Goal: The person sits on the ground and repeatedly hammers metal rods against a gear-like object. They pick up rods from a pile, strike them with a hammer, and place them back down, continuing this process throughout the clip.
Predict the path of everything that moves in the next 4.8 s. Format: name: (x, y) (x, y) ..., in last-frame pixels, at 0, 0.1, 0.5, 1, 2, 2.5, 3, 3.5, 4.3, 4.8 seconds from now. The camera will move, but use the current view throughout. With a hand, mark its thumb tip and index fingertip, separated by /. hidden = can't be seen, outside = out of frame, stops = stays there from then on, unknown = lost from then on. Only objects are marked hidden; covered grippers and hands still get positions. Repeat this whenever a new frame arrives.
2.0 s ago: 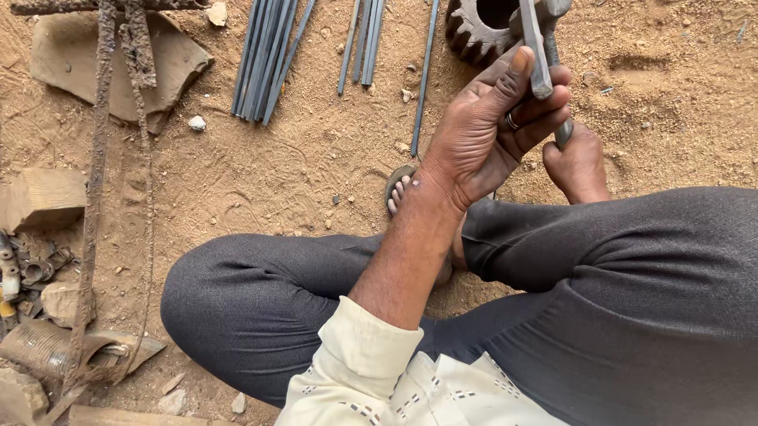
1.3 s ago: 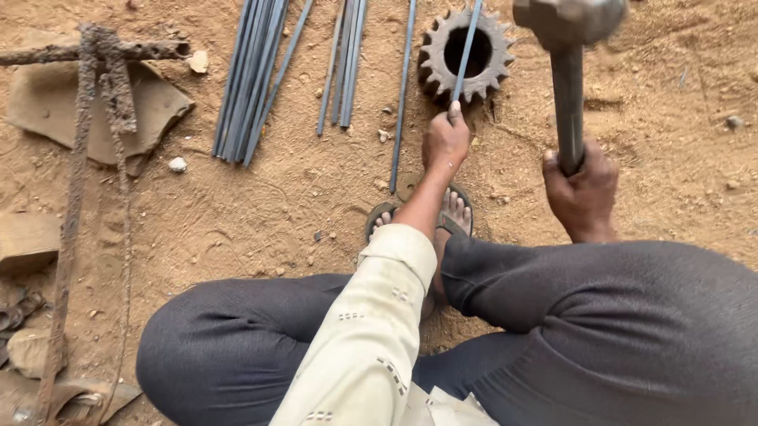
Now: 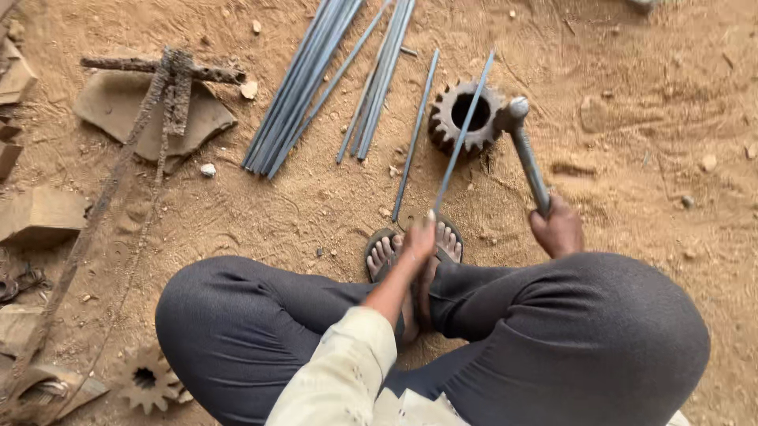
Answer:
metal hammer: (525, 156) (519, 157) (523, 148) (523, 145) (534, 147) (531, 142) (519, 154) (522, 161) (522, 161) (558, 124)
square steel rod: (465, 128) (471, 110) (498, 106) (492, 92) (487, 93) (490, 95) (489, 86) (502, 92) (498, 91) (484, 86)
left hand: (431, 208)/(435, 221) (438, 192)/(451, 199) (494, 135)/(520, 138) (484, 127)/(512, 134) (472, 151)/(464, 162) (472, 151)/(467, 172) (473, 140)/(484, 153) (491, 123)/(521, 119) (484, 120)/(511, 131) (464, 154)/(463, 169)
right hand: (536, 211)/(541, 206) (533, 219)/(541, 217) (532, 214)/(541, 208) (532, 209)/(541, 206) (535, 209)/(543, 210) (544, 198)/(547, 199) (527, 215)/(530, 211) (526, 215)/(532, 210) (522, 218)/(528, 214) (540, 184)/(549, 191)

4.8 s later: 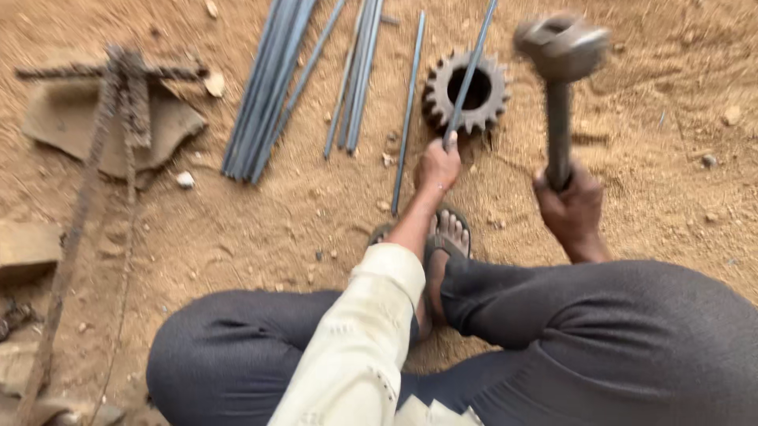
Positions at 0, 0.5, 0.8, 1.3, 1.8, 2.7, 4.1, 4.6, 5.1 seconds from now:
metal hammer: (558, 109) (522, 121) (519, 146) (512, 148) (515, 160) (510, 166) (535, 69) (535, 90) (518, 142)
square steel rod: (471, 69) (481, 31) (518, 38) (432, 105) (418, 155) stops
square steel rod with rusty side: (345, 80) (345, 80) (345, 80) (345, 80) (345, 80) (392, 37) (458, 163) (453, 167) (506, 176)
left hand: (454, 144)/(455, 160) (449, 145)/(445, 164) (441, 136)/(446, 140) (398, 169)/(396, 164) (351, 132)/(343, 124) (398, 107)/(407, 118) (426, 226)/(423, 229) (426, 227)/(429, 241) (477, 138)/(502, 130)
right hand: (540, 178)/(551, 185) (530, 192)/(532, 193) (524, 206)/(529, 199) (520, 215)/(524, 218) (524, 221)/(527, 216) (514, 210)/(522, 202) (549, 132)/(544, 147) (545, 147)/(540, 161) (528, 185)/(537, 196)

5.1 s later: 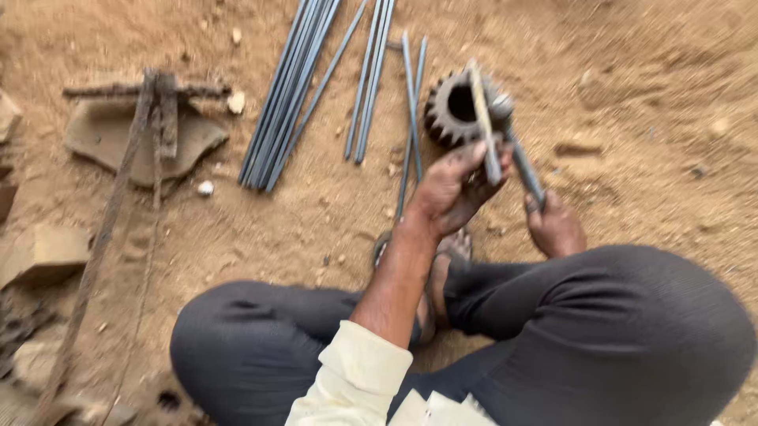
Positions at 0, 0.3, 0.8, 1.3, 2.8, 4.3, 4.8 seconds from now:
metal hammer: (519, 157) (520, 160) (526, 160) (530, 161) (547, 122) (524, 161) (559, 147)
square steel rod with rusty side: (483, 118) (474, 121) (477, 122) (479, 138) (479, 103) (488, 96) (481, 113)
left hand: (478, 144)/(499, 137) (472, 139)/(498, 147) (478, 134)/(508, 134) (481, 169)/(484, 171) (461, 187)/(468, 200) (476, 138)/(505, 145) (463, 174)/(464, 185)
right hand: (530, 197)/(539, 208) (527, 204)/(539, 218) (529, 202)/(538, 213) (538, 209)/(539, 223) (554, 174)/(555, 190) (526, 205)/(534, 217) (553, 211)/(554, 220)

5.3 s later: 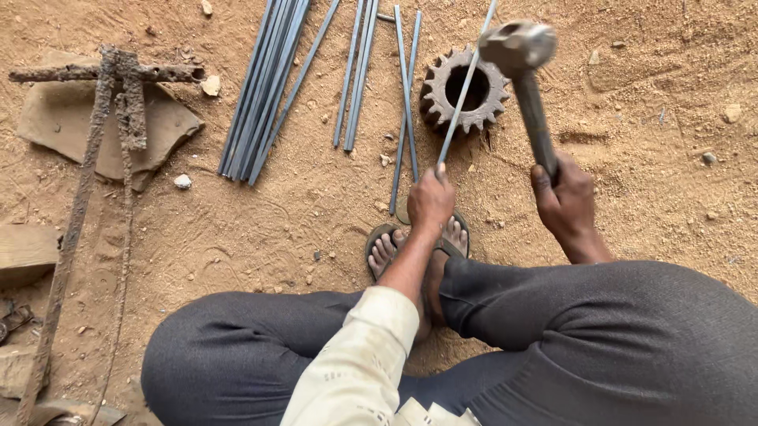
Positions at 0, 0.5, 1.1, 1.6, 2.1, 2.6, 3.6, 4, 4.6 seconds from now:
metal hammer: (531, 101) (564, 83) (493, 39) (516, 109) (512, 134) (509, 140) (555, 68) (517, 75) (506, 133)
square steel rod with rusty side: (467, 83) (443, 116) (430, 142) (454, 101) (482, 107) (479, 109) (463, 89) (451, 121) (452, 112)
left hand: (442, 168)/(442, 178) (427, 213)/(425, 225) (423, 241)/(415, 246) (438, 199)/(434, 199) (469, 124)/(493, 140) (464, 128)/(494, 138) (437, 181)/(439, 184) (431, 210)/(428, 209) (430, 189)/(431, 199)
right hand: (534, 163)/(538, 172) (557, 149)/(558, 162) (519, 105)/(521, 119) (531, 166)/(527, 175) (517, 187)/(527, 200) (514, 190)/(526, 201) (553, 140)/(557, 158) (533, 140)/(532, 154) (515, 180)/(525, 187)

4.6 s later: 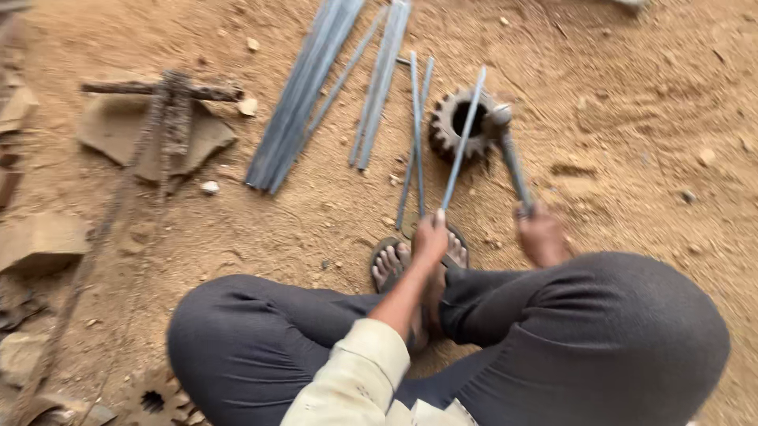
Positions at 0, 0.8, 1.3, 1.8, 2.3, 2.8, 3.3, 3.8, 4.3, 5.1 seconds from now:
metal hammer: (510, 160) (523, 165) (525, 165) (515, 168) (534, 156) (523, 161) (516, 175) (515, 172) (517, 189) (520, 181)
square steel rod with rusty side: (463, 140) (494, 128) (494, 131) (474, 130) (481, 102) (479, 119) (479, 116) (477, 149) (486, 155) (487, 161)
left hand: (441, 206)/(441, 217) (481, 139)/(503, 135) (477, 144)/(505, 139) (466, 167)/(473, 169) (452, 178)/(450, 182) (448, 191)/(449, 199) (452, 169)/(448, 168) (472, 145)/(479, 149) (481, 140)/(498, 144) (472, 150)/(488, 154)
right hand: (519, 201)/(527, 210) (522, 208)/(526, 219) (521, 209)/(526, 221) (528, 200)/(532, 204) (544, 203)/(544, 209) (525, 205)/(528, 213) (519, 221)/(522, 227) (516, 218)/(518, 226) (515, 230)/(518, 235) (515, 227)/(520, 238)

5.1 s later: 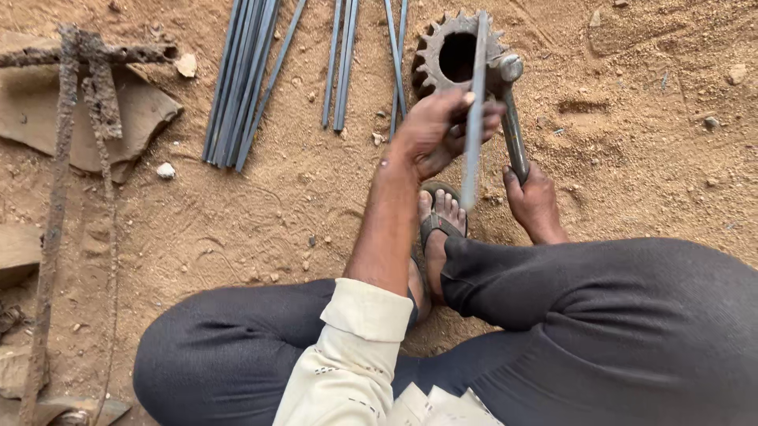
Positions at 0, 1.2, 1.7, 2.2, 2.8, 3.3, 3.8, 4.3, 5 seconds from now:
metal hammer: (512, 121) (515, 51) (510, 110) (514, 113) (540, 85) (548, 18) (523, 92) (512, 110) (523, 99)
square steel rod with rusty side: (476, 106) (445, 101) (457, 114) (472, 103) (454, 94) (446, 94) (443, 80) (431, 101) (467, 93)
left hand: (458, 96)/(477, 98) (425, 163)/(422, 164) (456, 116)/(466, 128) (455, 83)/(475, 90) (435, 163)/(439, 165) (427, 160)/(427, 160) (433, 153)/(433, 153) (437, 133)/(444, 132) (451, 82)/(479, 73)
right hand: (508, 174)/(514, 185) (541, 100)/(539, 123) (519, 168)/(528, 172) (523, 167)/(528, 178) (540, 158)/(538, 167) (547, 91)/(546, 109) (530, 151)/(531, 161) (519, 175)/(523, 180) (521, 158)/(528, 165)

